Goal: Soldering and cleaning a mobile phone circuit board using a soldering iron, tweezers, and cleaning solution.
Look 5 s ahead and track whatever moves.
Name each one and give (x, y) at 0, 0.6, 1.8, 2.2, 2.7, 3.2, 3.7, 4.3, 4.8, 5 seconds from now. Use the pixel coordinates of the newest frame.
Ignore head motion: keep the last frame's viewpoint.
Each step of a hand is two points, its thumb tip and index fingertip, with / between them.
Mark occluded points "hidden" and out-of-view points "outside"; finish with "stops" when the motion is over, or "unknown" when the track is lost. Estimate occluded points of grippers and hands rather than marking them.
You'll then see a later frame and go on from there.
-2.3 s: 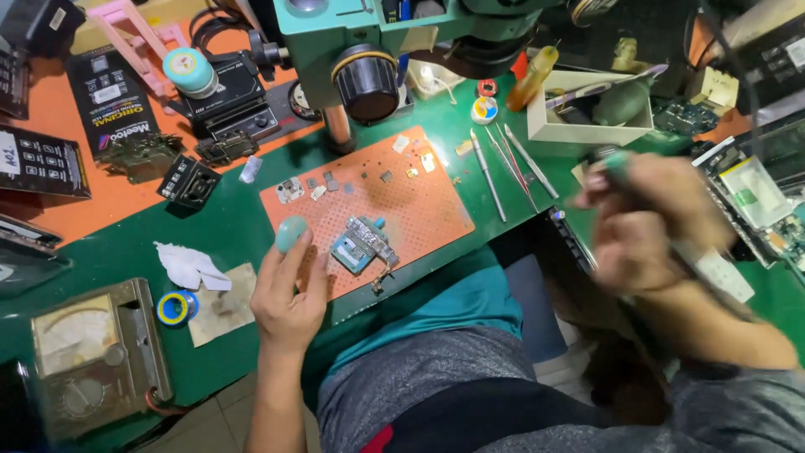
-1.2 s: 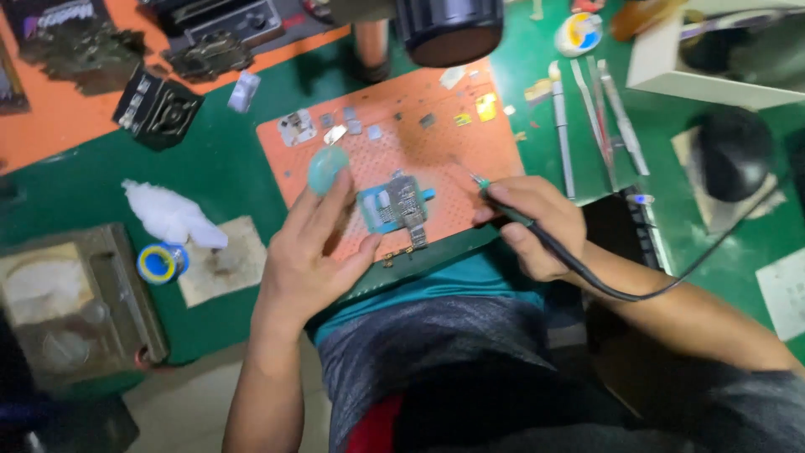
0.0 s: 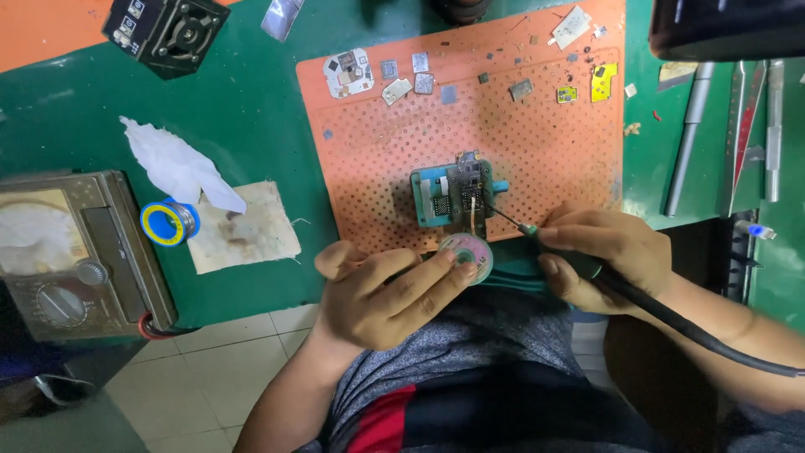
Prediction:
soldering iron with green collar: (579, 260) (571, 262) (554, 261) (556, 264) (556, 265) (551, 269) (550, 268) stops
left hand: (462, 273)/(471, 269) (460, 277)/(468, 265) (458, 276)/(472, 265) (460, 277)/(468, 277) (466, 293)/(476, 290) (473, 301)/(478, 295) (477, 300)/(479, 293) (473, 298)/(477, 293) stops
right hand: (546, 262)/(547, 237) (538, 270)/(540, 246) (520, 258)/(520, 238) (519, 254)/(518, 235) (520, 255)/(519, 237) (515, 260)/(513, 236) (514, 261)/(510, 237) stops

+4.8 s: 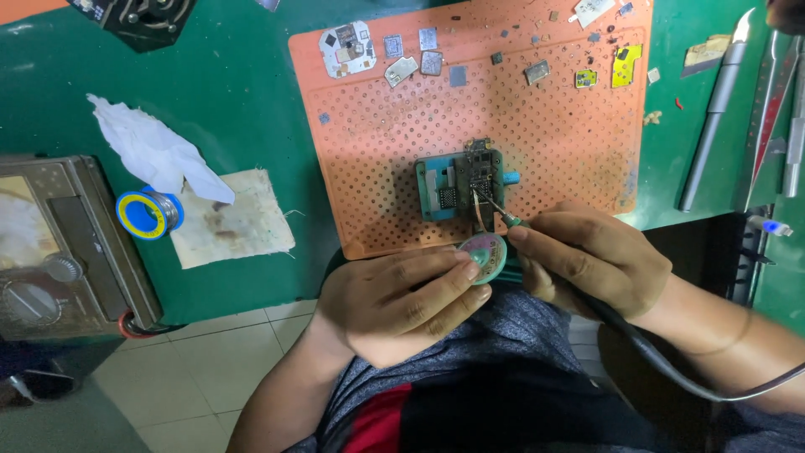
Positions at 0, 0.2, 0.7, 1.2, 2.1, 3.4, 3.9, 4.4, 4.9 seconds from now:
soldering iron with green collar: (560, 271) (558, 270) (560, 273) (564, 272) (569, 276) (573, 284) (564, 280) stops
right hand: (524, 264)/(517, 235) (525, 262)/(517, 235) (523, 264)/(516, 238) (526, 265)/(521, 237) (534, 262)/(527, 235) (535, 266)/(529, 245) (527, 270)/(522, 238) stops

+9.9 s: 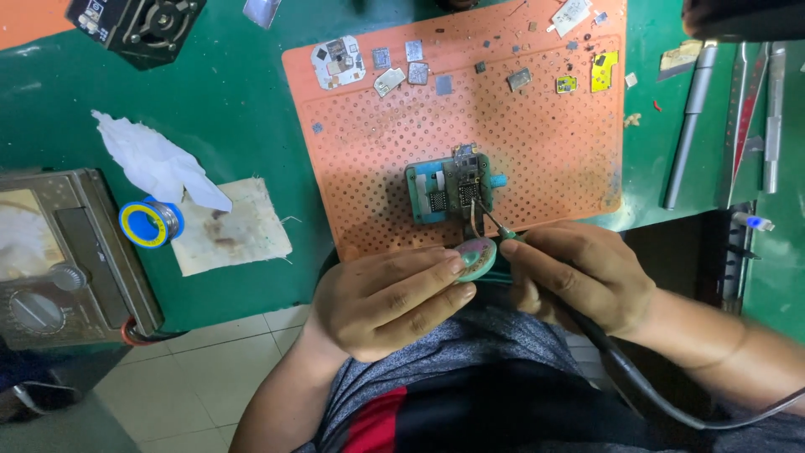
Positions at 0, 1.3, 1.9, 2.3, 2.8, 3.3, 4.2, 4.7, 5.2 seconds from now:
left hand: (450, 301)/(471, 290) (449, 296)/(471, 287) (452, 293)/(468, 287) (450, 295)/(467, 289) (452, 293)/(467, 295) (448, 290)/(478, 296) (444, 285)/(483, 292) (444, 287)/(482, 291) (443, 292)/(477, 291)

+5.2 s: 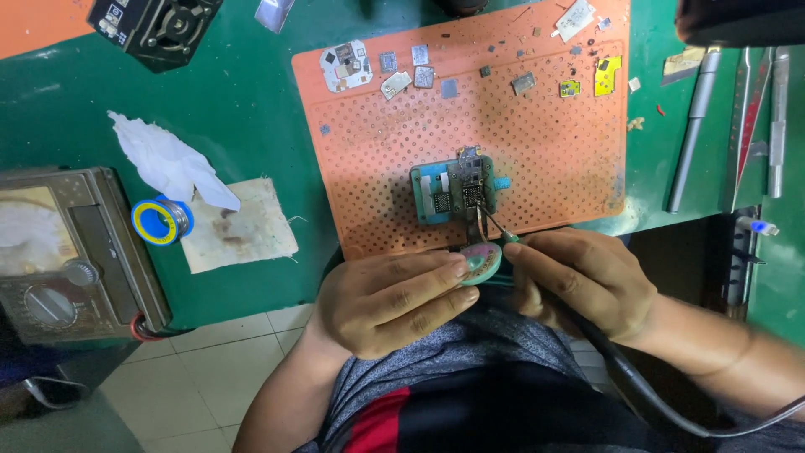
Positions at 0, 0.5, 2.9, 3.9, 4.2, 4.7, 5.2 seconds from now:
round green desoldering wick spool: (479, 263) (476, 256) (257, 161) (263, 165) stops
crumpled white tissue: (169, 161) (169, 161) hidden (158, 167) (388, 287) (475, 330) (469, 351)
left hand: (443, 291)/(476, 291) (445, 289)/(480, 288) (226, 216)/(236, 193) (185, 191)/(152, 181) (394, 298)/(397, 257) (470, 329)/(487, 303) (473, 324)/(476, 332)

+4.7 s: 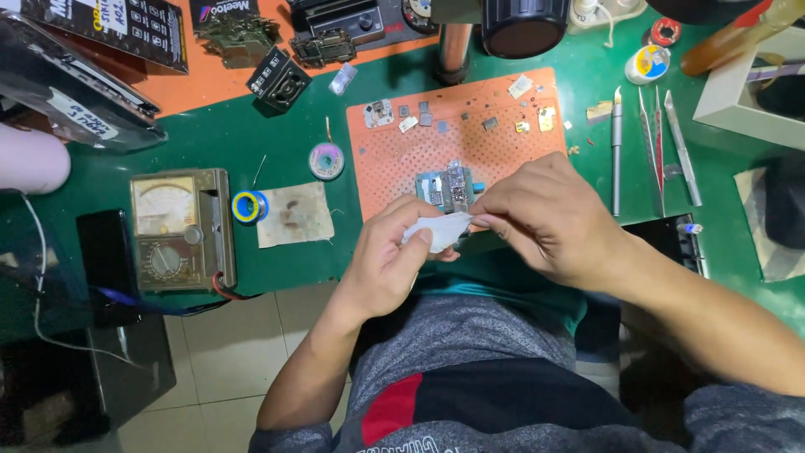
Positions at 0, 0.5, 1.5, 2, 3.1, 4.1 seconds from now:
crumpled white tissue: (438, 230) (436, 242) (326, 206) (275, 190) stops
metal tweezers: (653, 145) (653, 145) (653, 145) (653, 145) (686, 202) (554, 312)
tiny wad of white tissue: hidden hidden (469, 208) hidden hidden (454, 261)
left hand: (435, 230)/(450, 227) (439, 234)/(445, 250) (365, 198)/(314, 160) (452, 249)/(453, 248) (428, 247)/(440, 241) (450, 259)/(470, 255)
right hand: (479, 221)/(474, 214) (477, 241)/(463, 217) (480, 205)/(469, 193) (474, 259)/(446, 201) (687, 199)/(672, 176) (537, 319)/(532, 293)

